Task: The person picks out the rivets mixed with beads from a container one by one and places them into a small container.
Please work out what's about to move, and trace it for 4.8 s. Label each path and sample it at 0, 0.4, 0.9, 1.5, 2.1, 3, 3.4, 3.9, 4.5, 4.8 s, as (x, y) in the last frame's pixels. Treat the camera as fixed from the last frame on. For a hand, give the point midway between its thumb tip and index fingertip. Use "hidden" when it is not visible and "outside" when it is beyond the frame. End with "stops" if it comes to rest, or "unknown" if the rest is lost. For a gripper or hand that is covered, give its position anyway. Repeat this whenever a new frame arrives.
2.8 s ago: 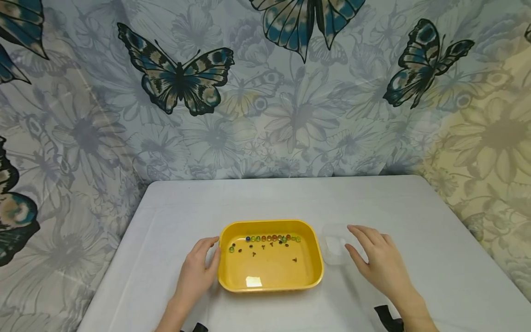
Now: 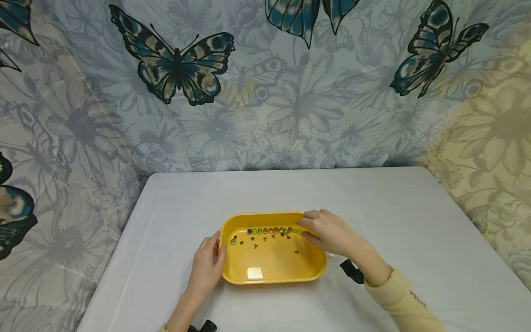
right hand: (306, 232) (304, 233) (303, 237) (299, 241) (296, 242) (298, 245) stops

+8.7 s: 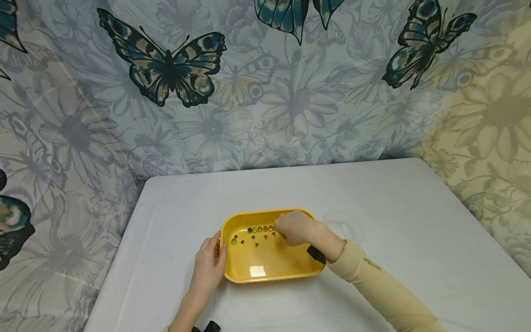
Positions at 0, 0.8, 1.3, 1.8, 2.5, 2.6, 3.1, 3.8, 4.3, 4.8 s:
right hand: (293, 238) (294, 232) (299, 228) (305, 227) (315, 226) (316, 225) (325, 224) (337, 222) (343, 221) (346, 222)

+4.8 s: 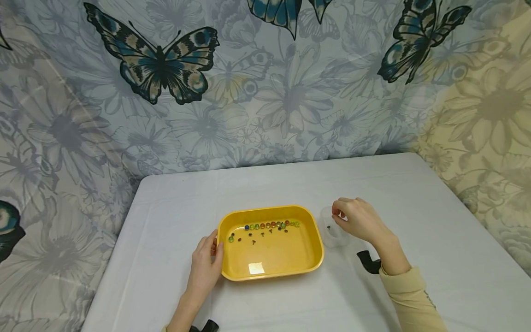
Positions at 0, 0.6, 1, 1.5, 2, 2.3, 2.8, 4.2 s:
right hand: (342, 218) (341, 217) (340, 217) (338, 216) (336, 216) (332, 216) (329, 216) (313, 220)

